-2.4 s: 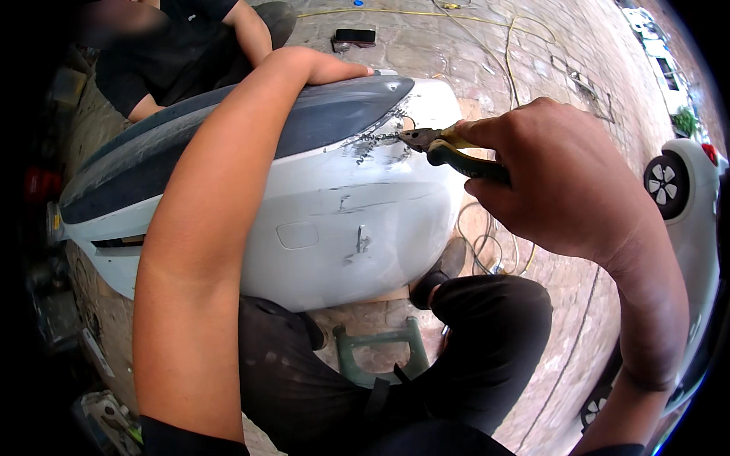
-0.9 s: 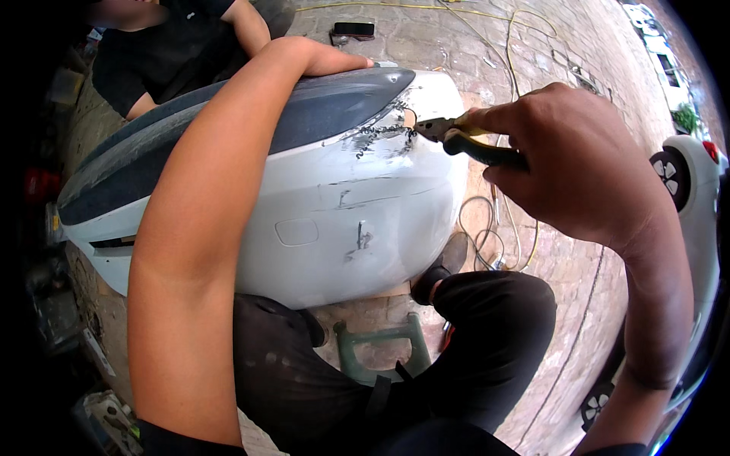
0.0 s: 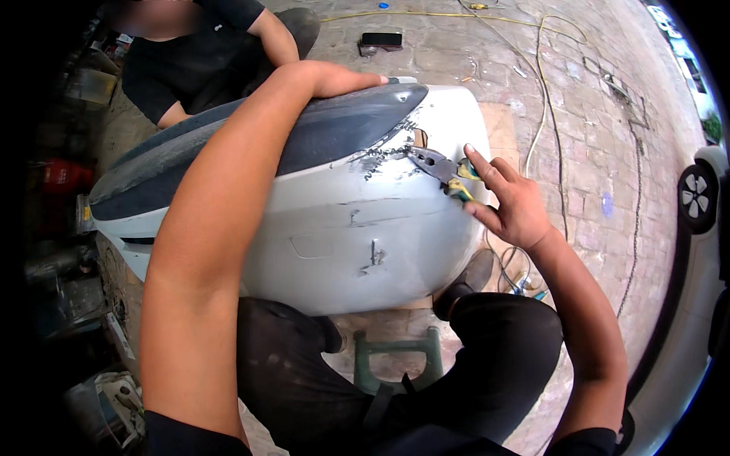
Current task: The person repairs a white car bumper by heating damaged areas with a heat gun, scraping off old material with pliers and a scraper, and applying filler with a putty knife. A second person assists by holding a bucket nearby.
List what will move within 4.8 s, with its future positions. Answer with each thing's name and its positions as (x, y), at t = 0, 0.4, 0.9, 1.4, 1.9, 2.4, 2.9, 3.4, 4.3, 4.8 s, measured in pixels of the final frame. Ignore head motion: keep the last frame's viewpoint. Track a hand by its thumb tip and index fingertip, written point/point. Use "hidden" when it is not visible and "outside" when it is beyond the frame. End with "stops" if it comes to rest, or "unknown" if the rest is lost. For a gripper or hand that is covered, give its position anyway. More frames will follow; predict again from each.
pliers with green and yellow handles: (448, 176) (454, 174) (443, 169) (477, 175) (487, 186) (481, 191) (459, 181) (454, 177) (478, 178) (490, 185)
left hand: (386, 82)/(349, 88) (388, 82)/(350, 89) (391, 83)/(352, 91) (392, 79)/(356, 81) (400, 231)/(416, 162) (384, 284)/(400, 247) (346, 159)/(291, 100) (351, 160)/(293, 100) (358, 167)/(311, 89) (365, 159)/(308, 89)
right hand: (467, 203)/(466, 147) (460, 207)/(470, 144) (456, 203)/(462, 141) (475, 212)/(492, 162) (489, 220)/(503, 183) (501, 236)/(504, 189) (479, 223)/(481, 169) (476, 222)/(476, 165) (488, 221)/(495, 169) (497, 225)/(505, 177)

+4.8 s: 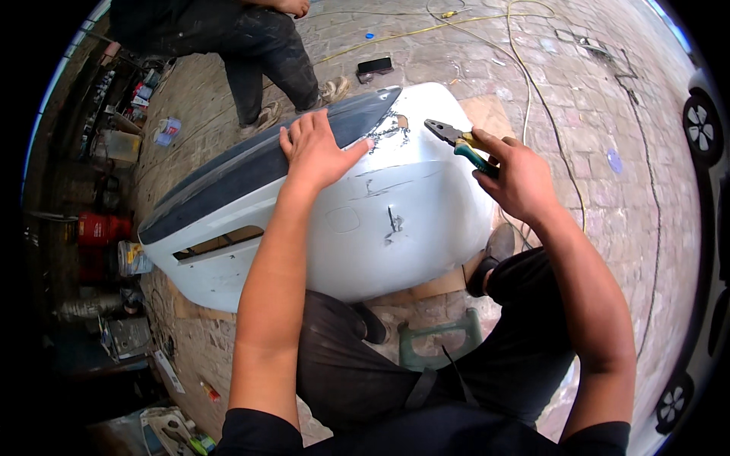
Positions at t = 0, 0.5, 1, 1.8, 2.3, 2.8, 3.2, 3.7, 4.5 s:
pliers with green and yellow handles: (464, 145) (473, 149) (462, 155) (439, 162) (433, 164) (434, 165) (432, 165) (430, 165) (418, 168)
left hand: (370, 151)/(319, 111) (428, 185)/(417, 133) (411, 208)/(404, 155) (337, 99)/(318, 116) (343, 105)/(327, 121) (346, 110)/(333, 121) (343, 109)/(328, 123) (343, 108)/(328, 121) (332, 112)/(319, 125)
right hand: (480, 174)/(475, 135) (490, 179)/(485, 140) (482, 182)/(475, 145) (458, 192)/(450, 151) (462, 193)/(444, 149) (470, 189)/(444, 152) (468, 189)/(443, 151) (467, 191)/(441, 151) (447, 200)/(430, 159)

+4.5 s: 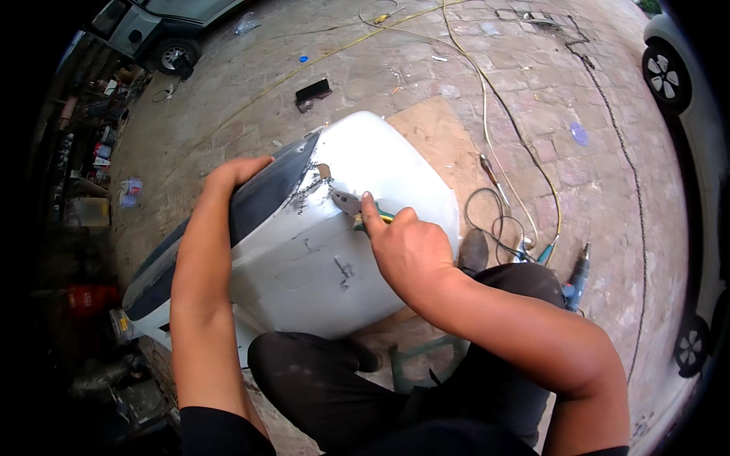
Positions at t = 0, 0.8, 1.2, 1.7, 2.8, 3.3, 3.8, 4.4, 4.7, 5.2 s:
pliers with green and yellow handles: (359, 213) (365, 212) (404, 182) (438, 176) (638, 293) hidden hidden hidden hidden hidden
blue-grey heat gun: (577, 279) (577, 279) (577, 279) (577, 279) (577, 279) (577, 279) (577, 279) (576, 281) (581, 279) (660, 294)
green plastic stool: (429, 360) (429, 360) (429, 360) (429, 360) (429, 360) (434, 367) (405, 375) (413, 383) (418, 388) (427, 395)
left hand: (270, 158)/(262, 173) (274, 158)/(265, 171) (254, 139)/(240, 139) (348, 259)/(346, 212) (400, 339)/(401, 315) (456, 398)/(446, 395) (419, 405)/(421, 400) (427, 325)/(438, 318) (508, 283)/(504, 288) (477, 316)/(475, 312)
right hand: (396, 240)/(370, 200) (405, 237)/(380, 196) (432, 217)/(435, 166) (457, 213)/(466, 168) (605, 308)/(603, 291) (506, 384)/(512, 384) (484, 361)/(495, 358) (555, 279)/(549, 283) (568, 272)/(562, 275) (635, 291)/(636, 282)

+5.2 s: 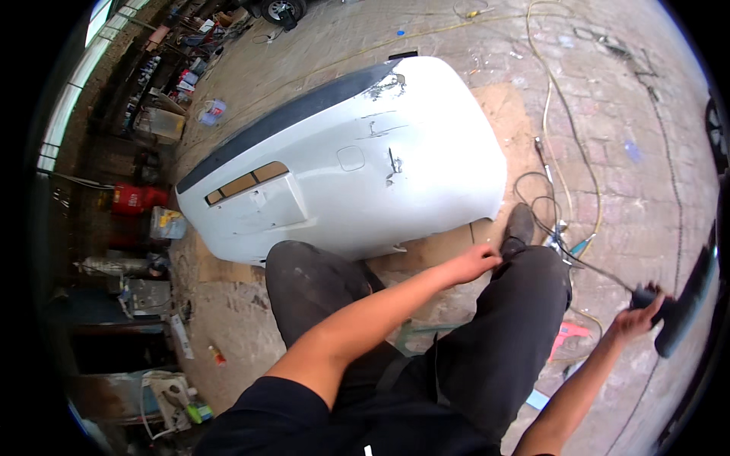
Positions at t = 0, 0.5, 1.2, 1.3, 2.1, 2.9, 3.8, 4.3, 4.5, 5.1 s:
blue-grey heat gun: (682, 302) (489, 195) (413, 214) (411, 213) (411, 213) (404, 205) (388, 197) (383, 211) (377, 214) (405, 193)
left hand: (500, 260)/(499, 262) (349, 229)/(354, 222) (388, 277)/(388, 258) (388, 276)/(389, 256) (389, 277)/(386, 264) (363, 269)/(368, 257) (260, 233)/(261, 241) (285, 241)/(280, 248) (288, 245)/(282, 252) (396, 305)/(401, 288)
right hand: (658, 297)/(661, 290) (492, 230)/(495, 217) (420, 250)/(422, 226) (419, 250)/(421, 226) (401, 250)/(412, 230) (375, 237)/(391, 221) (335, 223)/(358, 214) (362, 248)/(385, 233) (365, 253)/(384, 233) (415, 238)/(414, 227)

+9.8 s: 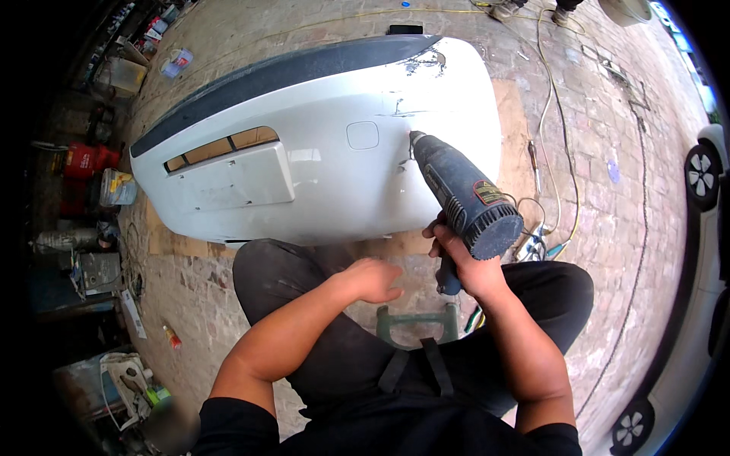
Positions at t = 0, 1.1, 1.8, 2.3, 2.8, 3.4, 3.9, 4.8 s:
left hand: (397, 295)/(395, 275) (487, 371)/(500, 353) (451, 372)/(464, 358) (458, 379)/(467, 374) (452, 377)/(457, 371) (416, 337)/(419, 323) (422, 330)/(419, 317) (419, 326)/(414, 313)
right hand: (439, 235)/(437, 226) (445, 226)/(442, 220) (443, 226)/(439, 217) (442, 235)/(438, 225) (443, 236)/(438, 225) (443, 236)/(440, 224) (447, 220)/(445, 209) (440, 224)/(437, 217)

